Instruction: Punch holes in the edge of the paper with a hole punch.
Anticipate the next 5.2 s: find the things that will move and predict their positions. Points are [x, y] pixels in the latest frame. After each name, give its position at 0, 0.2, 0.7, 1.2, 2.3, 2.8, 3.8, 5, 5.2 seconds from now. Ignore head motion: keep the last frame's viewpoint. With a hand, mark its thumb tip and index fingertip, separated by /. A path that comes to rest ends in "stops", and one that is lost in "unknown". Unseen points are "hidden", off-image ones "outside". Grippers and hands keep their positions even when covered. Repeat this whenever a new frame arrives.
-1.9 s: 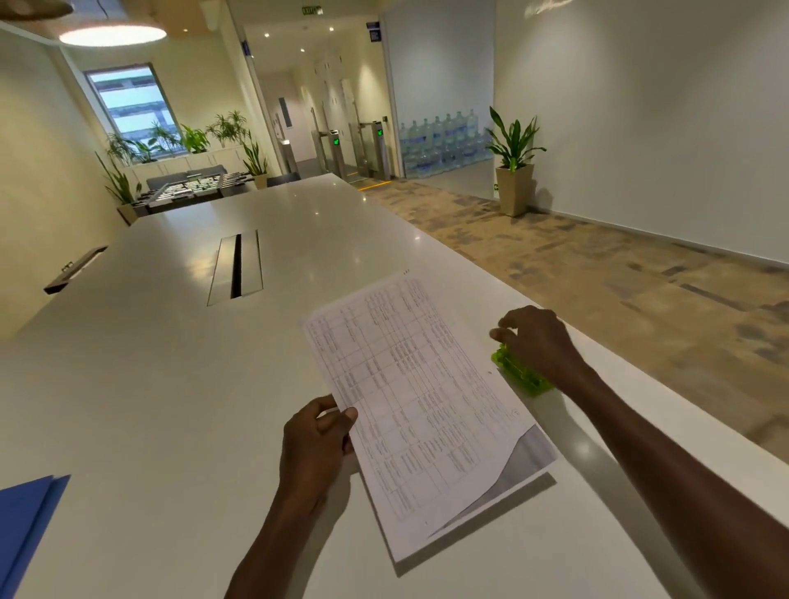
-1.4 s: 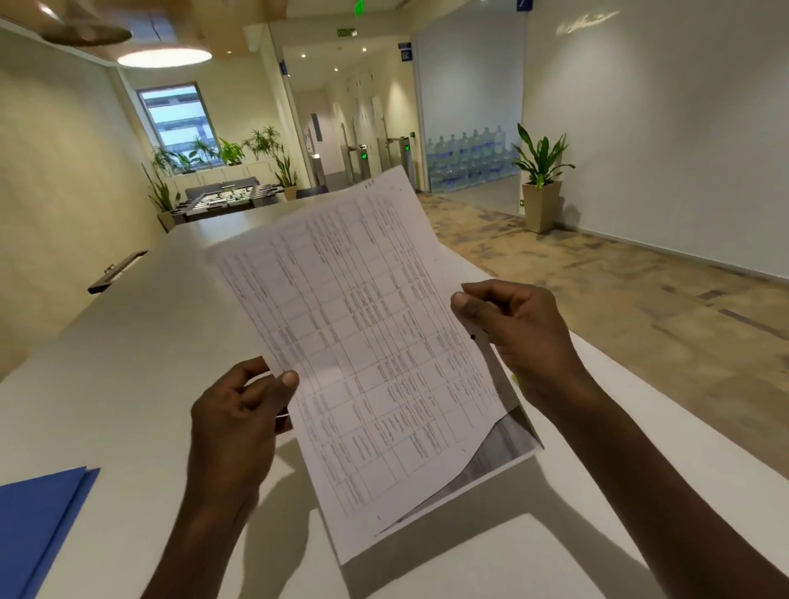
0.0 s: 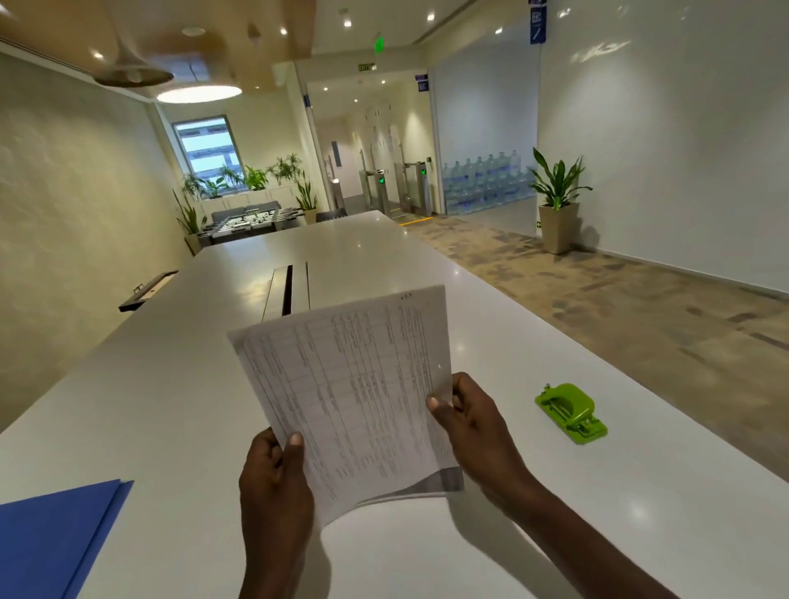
stack of printed paper sheets: [357, 401] [359, 407] [345, 411] [341, 405] [336, 382] [352, 403] [346, 513] [340, 530] [340, 529]
left hand: [294, 433]/[305, 430] [296, 430]/[306, 427] [285, 430]/[297, 431] [285, 457]/[294, 462] [269, 379]/[221, 372] [294, 427]/[286, 414] [278, 526]/[277, 530] [281, 556]/[257, 567] [282, 553]/[258, 569]
right hand: [433, 397]/[431, 394] [433, 394]/[427, 390] [422, 401]/[416, 394] [418, 426]/[414, 422] [380, 336]/[388, 348] [397, 406]/[397, 393] [389, 510]/[382, 488] [381, 519]/[406, 488] [377, 521]/[408, 501]

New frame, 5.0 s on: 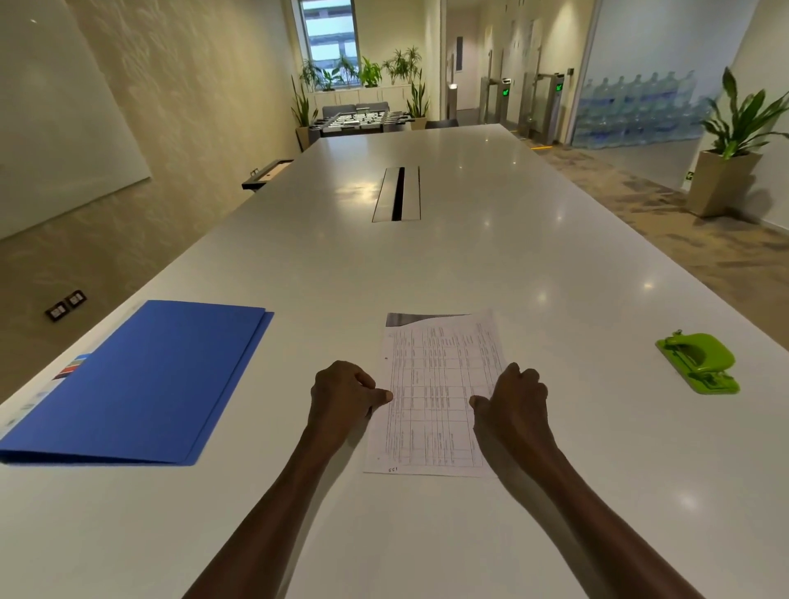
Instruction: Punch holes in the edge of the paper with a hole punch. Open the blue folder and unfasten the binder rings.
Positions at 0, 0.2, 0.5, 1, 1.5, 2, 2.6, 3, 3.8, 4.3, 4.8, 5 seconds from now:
blue ring binder: [148, 380] [148, 380] [148, 380] [148, 380] [148, 380] [148, 380] [149, 379] [130, 375] [74, 388] [82, 388] [91, 387] [99, 387]
left hand: [393, 393]/[373, 395] [393, 391]/[373, 396] [355, 378]/[358, 386] [287, 365]/[293, 367] [162, 385]/[164, 376] [149, 453]/[158, 411] [145, 442]/[154, 437] [25, 376]/[28, 361] outside outside [57, 389]/[66, 373] [71, 381]/[77, 378]
right hand: [479, 394]/[506, 378] [476, 393]/[505, 388] [481, 371]/[518, 376] [388, 365]/[417, 332] [228, 391]/[232, 365] [224, 416]/[218, 374] [242, 408]/[236, 379] [242, 405]/[235, 379] [216, 401]/[194, 407] [186, 398]/[173, 399] [69, 374]/[74, 377] [74, 376]/[79, 382]

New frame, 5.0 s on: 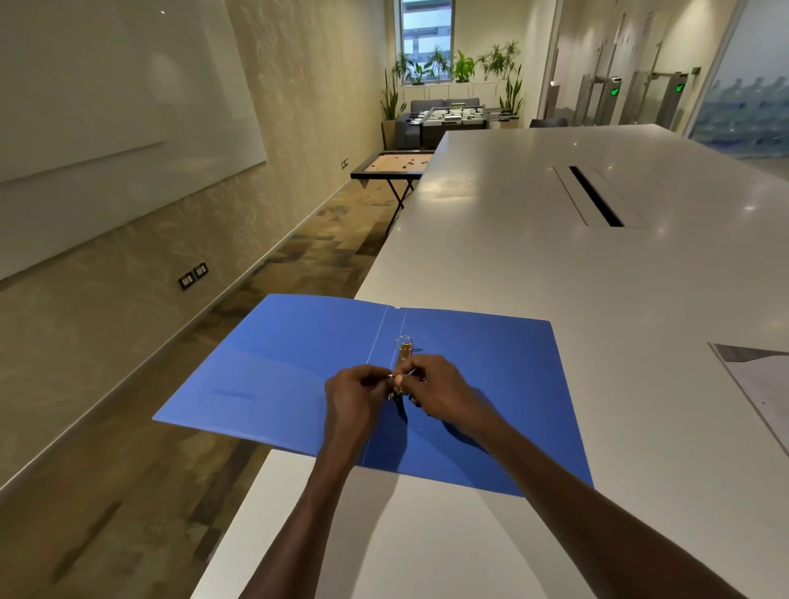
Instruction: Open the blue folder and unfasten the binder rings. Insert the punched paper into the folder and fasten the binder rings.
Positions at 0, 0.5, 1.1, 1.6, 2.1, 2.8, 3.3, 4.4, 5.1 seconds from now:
stack of printed paper sheets: [764, 383] [764, 383] [764, 383] [764, 383] [764, 383] [764, 383] outside outside outside
left hand: [390, 379]/[390, 375] [388, 376]/[386, 376] [389, 381]/[378, 370] [405, 378]/[403, 374] [522, 399]/[525, 394] [775, 429]/[745, 409] outside/[788, 422] outside outside
right hand: [398, 374]/[397, 380] [401, 368]/[406, 388] [411, 360]/[413, 380] [455, 372]/[458, 384] [619, 384]/[608, 393] outside outside outside outside

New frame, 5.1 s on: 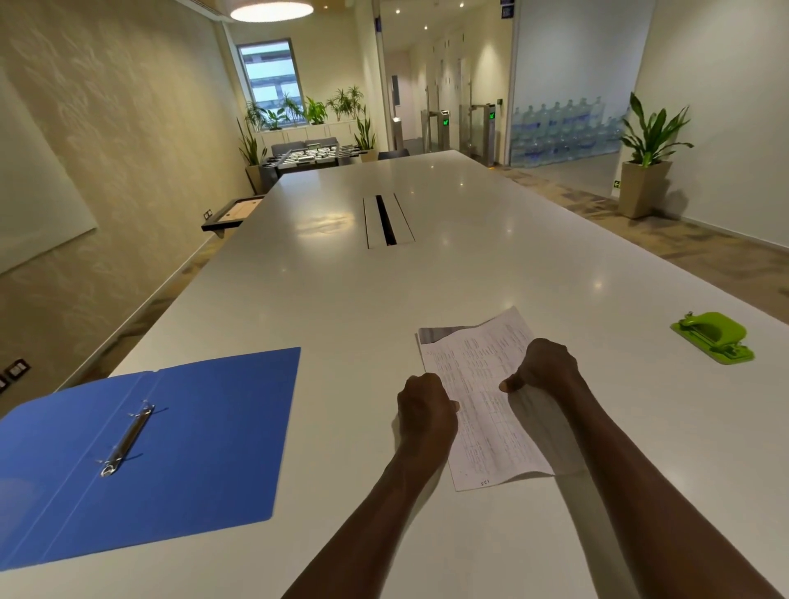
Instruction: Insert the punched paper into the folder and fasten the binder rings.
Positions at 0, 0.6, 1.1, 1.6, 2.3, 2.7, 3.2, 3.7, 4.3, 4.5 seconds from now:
stack of printed paper sheets: [486, 400] [479, 360] [463, 315] [453, 299] [260, 376] [194, 402] [182, 411] [190, 414] [200, 413] [202, 414]
left hand: [449, 401]/[441, 396] [448, 385]/[420, 371] [406, 338]/[402, 336] [386, 335]/[379, 330] [177, 398]/[184, 397] [109, 429]/[109, 435] [104, 440]/[102, 443] [109, 441]/[110, 440] [127, 438]/[122, 435] [127, 442]/[132, 436]
right hand: [498, 388]/[531, 365] [519, 335]/[529, 328] [507, 303]/[510, 285] [493, 296]/[502, 294] [276, 356]/[299, 327] [207, 378]/[231, 348] [191, 384]/[212, 356] [200, 384]/[222, 356] [208, 386]/[227, 356] [207, 385]/[227, 354]

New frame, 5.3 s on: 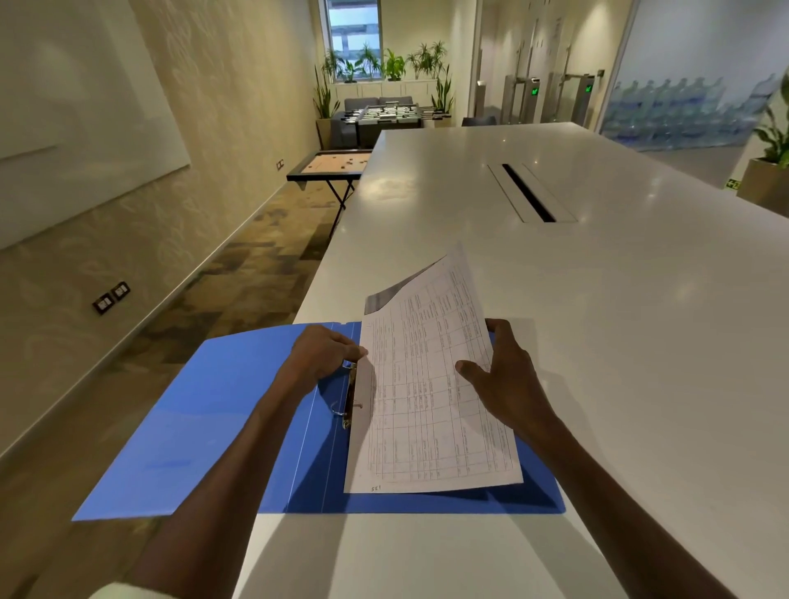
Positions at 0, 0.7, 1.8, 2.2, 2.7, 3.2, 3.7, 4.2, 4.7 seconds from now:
left hand: [359, 348]/[355, 351] [355, 348]/[348, 348] [358, 355]/[351, 343] [362, 355]/[351, 338] [363, 348]/[344, 331] [358, 349]/[343, 333] [359, 353]/[357, 351] [363, 349]/[359, 358] [366, 356]/[362, 352]
right hand: [460, 359]/[475, 326] [448, 350]/[462, 314] [448, 349]/[465, 317] [455, 360]/[471, 339] [452, 354]/[466, 323] [447, 351]/[459, 322] [453, 356]/[465, 327] [458, 364]/[472, 342] [460, 382]/[478, 358]

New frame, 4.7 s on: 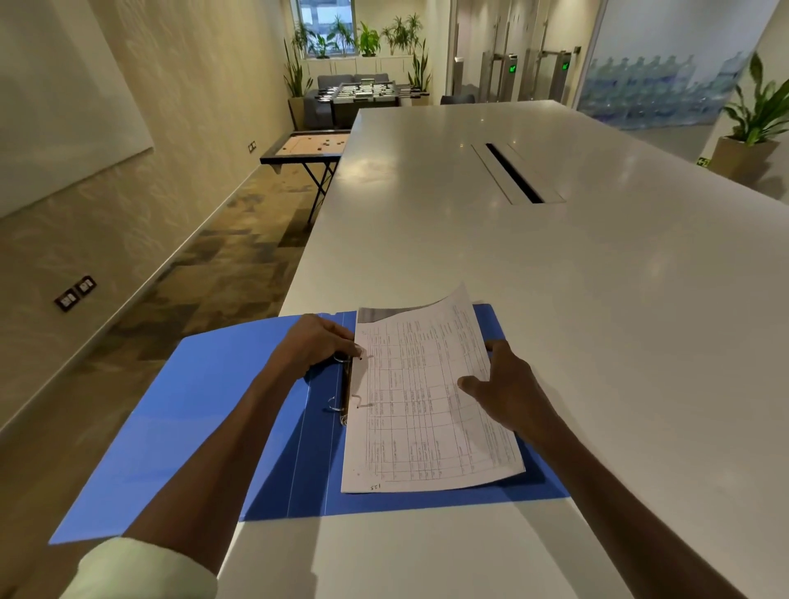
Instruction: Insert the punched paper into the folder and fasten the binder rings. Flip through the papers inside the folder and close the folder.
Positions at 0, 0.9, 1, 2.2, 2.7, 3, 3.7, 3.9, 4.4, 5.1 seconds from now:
left hand: [359, 351]/[355, 347] [325, 378]/[332, 376] [326, 383]/[332, 379] [329, 384]/[334, 396] [328, 385]/[329, 393] [328, 384]/[330, 395] [332, 391]/[323, 387] [363, 393]/[345, 369] [442, 435]/[411, 397] [434, 414]/[437, 415]
right hand: [460, 375]/[478, 349] [390, 403]/[386, 381] [363, 415]/[373, 377] [360, 435]/[365, 405] [357, 448]/[368, 412] [357, 453]/[369, 407] [358, 437]/[376, 391] [412, 423]/[462, 367] [462, 451]/[523, 408] [460, 399]/[471, 380]

